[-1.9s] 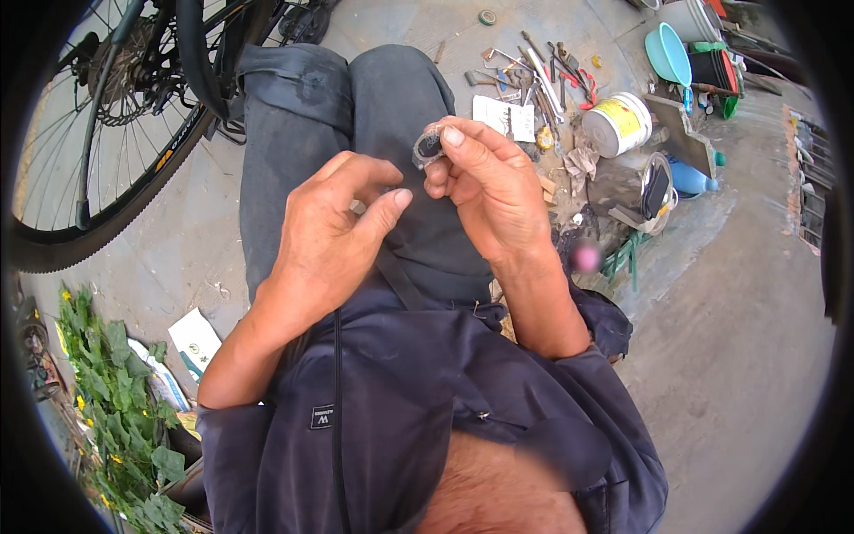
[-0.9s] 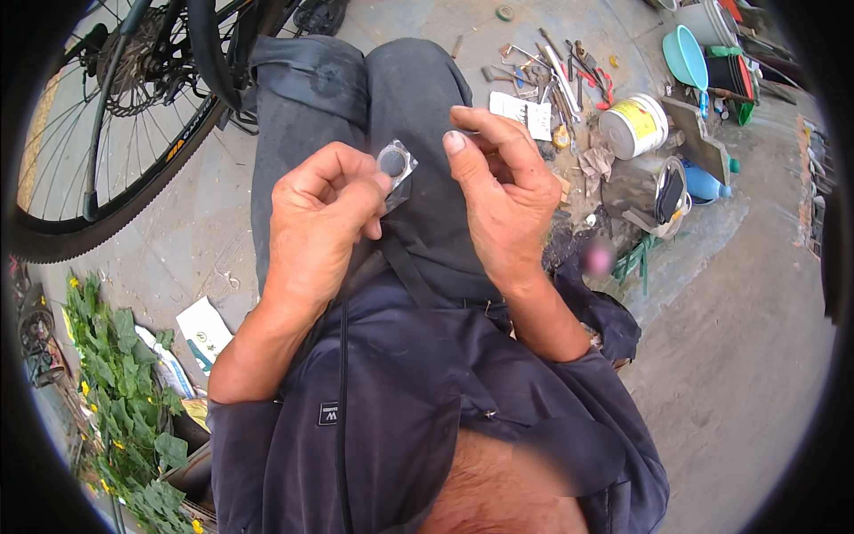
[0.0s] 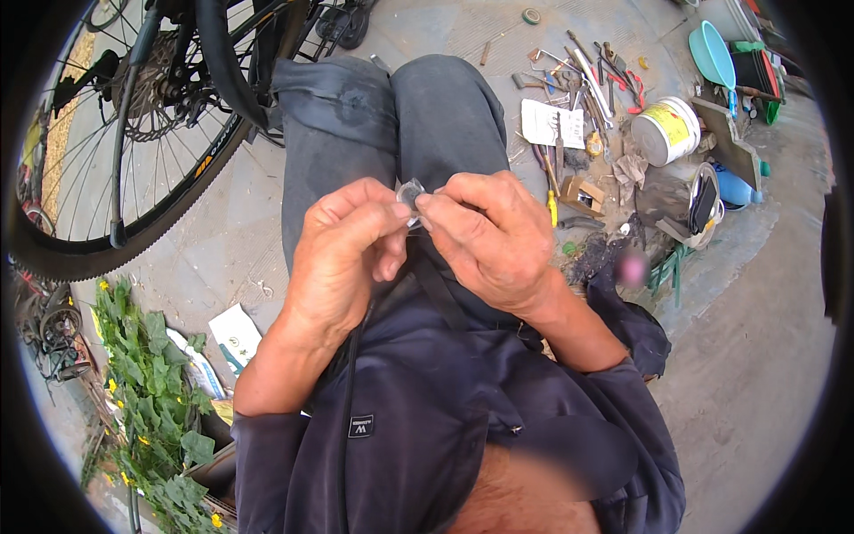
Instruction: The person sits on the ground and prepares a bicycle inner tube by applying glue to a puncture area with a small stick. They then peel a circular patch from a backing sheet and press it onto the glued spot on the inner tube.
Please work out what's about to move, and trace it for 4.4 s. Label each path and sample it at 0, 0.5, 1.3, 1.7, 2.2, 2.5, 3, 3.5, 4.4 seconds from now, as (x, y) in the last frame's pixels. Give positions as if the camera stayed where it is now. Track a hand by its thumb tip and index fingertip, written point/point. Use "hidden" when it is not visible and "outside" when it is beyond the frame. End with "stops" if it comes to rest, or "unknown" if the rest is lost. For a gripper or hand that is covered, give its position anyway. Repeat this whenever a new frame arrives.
round black tire patch on clear film: (411, 196) (408, 198) (400, 192) (403, 193) (437, 146) (440, 139) (374, 14) (305, 17) hidden
left hand: (398, 203)/(392, 221) (397, 215)/(389, 213) (389, 208)/(382, 209) (391, 209)/(383, 211) (316, 143)/(313, 126) (251, 104)/(250, 112) (280, 93)/(275, 98) (317, 81)/(292, 83) (312, 108)/(275, 97)
right hand: (435, 215)/(426, 198) (432, 182)/(426, 176) (424, 187)/(418, 179) (422, 187)/(417, 181) (454, 145)/(449, 138) (456, 138)/(451, 130) (395, 4)/(389, 15) (314, 3)/(324, 8) (286, 34)/(297, 35)

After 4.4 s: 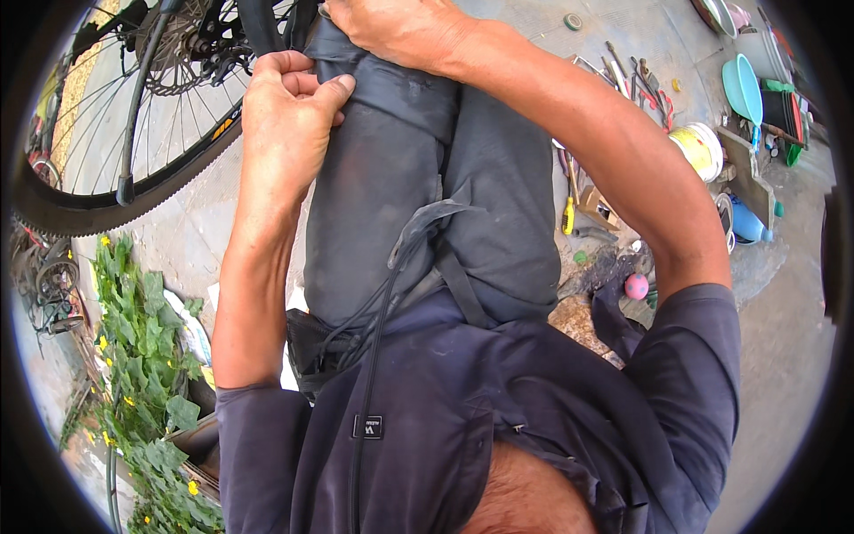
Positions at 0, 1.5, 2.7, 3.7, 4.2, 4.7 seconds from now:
round black tire patch on clear film: hidden (326, 13) (454, 98) (430, 95) (427, 93) (426, 88)
black bicycle inner tube: (387, 85) (399, 82) (400, 73) (397, 68) stops
left hand: (353, 79)/(312, 63) (349, 124)/(385, 89) (330, 128)/(382, 90) (356, 124)/(385, 91) stops
right hand: outside/(345, 2) (333, 1)/(344, 8) (474, 94)/(468, 98) (451, 91)/(450, 94) (445, 93)/(452, 90) (441, 89)/(448, 85)

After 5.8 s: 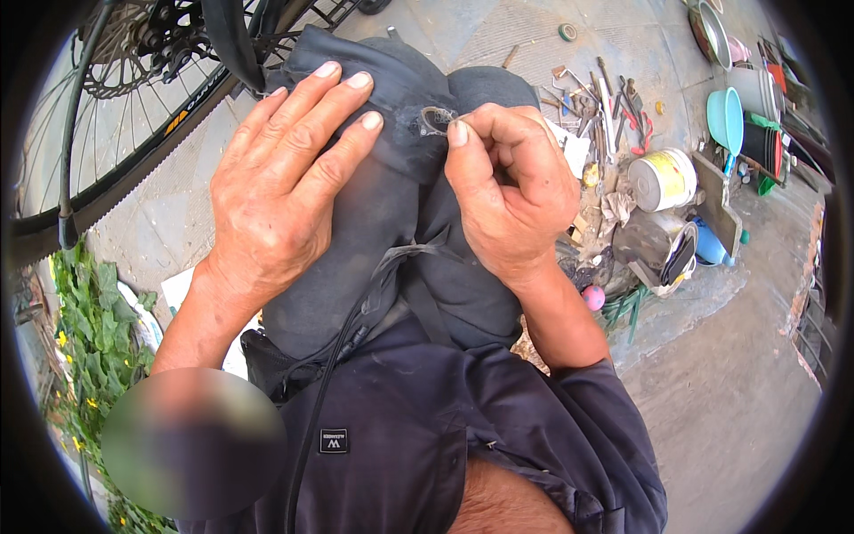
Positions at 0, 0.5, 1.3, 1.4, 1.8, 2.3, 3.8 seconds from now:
round black tire patch on clear film: (435, 120) (420, 132) (420, 122) (420, 123) (418, 121) (417, 121) (395, 109)
black bicycle inner tube: (386, 92) (386, 92) (387, 91) (387, 91) (387, 91) (385, 95) (368, 94)
right hand: (448, 133)/(463, 128) (436, 140)/(450, 136) (432, 126)/(449, 122) (430, 125)/(448, 123) (430, 123)/(447, 122) (449, 155)/(461, 126) (375, 181)/(400, 113)

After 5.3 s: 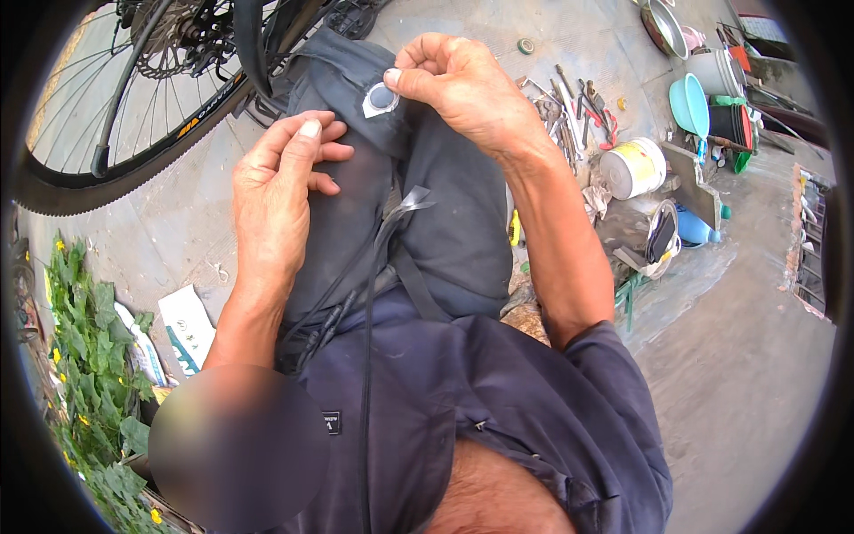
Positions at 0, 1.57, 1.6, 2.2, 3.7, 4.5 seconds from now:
round black tire patch on clear film: (382, 97) (425, 122) (424, 122) (412, 112) (406, 114) (427, 128)
black bicycle inner tube: (355, 85) (387, 94) (388, 95) (383, 85) (377, 74) (397, 102)
left hand: (310, 120)/(328, 116) (417, 118)/(423, 116) (414, 118)/(422, 116) (392, 104)/(405, 101) (402, 80)/(409, 91) (431, 130)/(429, 120)
right hand: (385, 78)/(395, 80) (416, 80)/(415, 125) (416, 82)/(416, 126) (417, 77)/(405, 116) (415, 105)/(429, 136) (420, 108)/(423, 118)

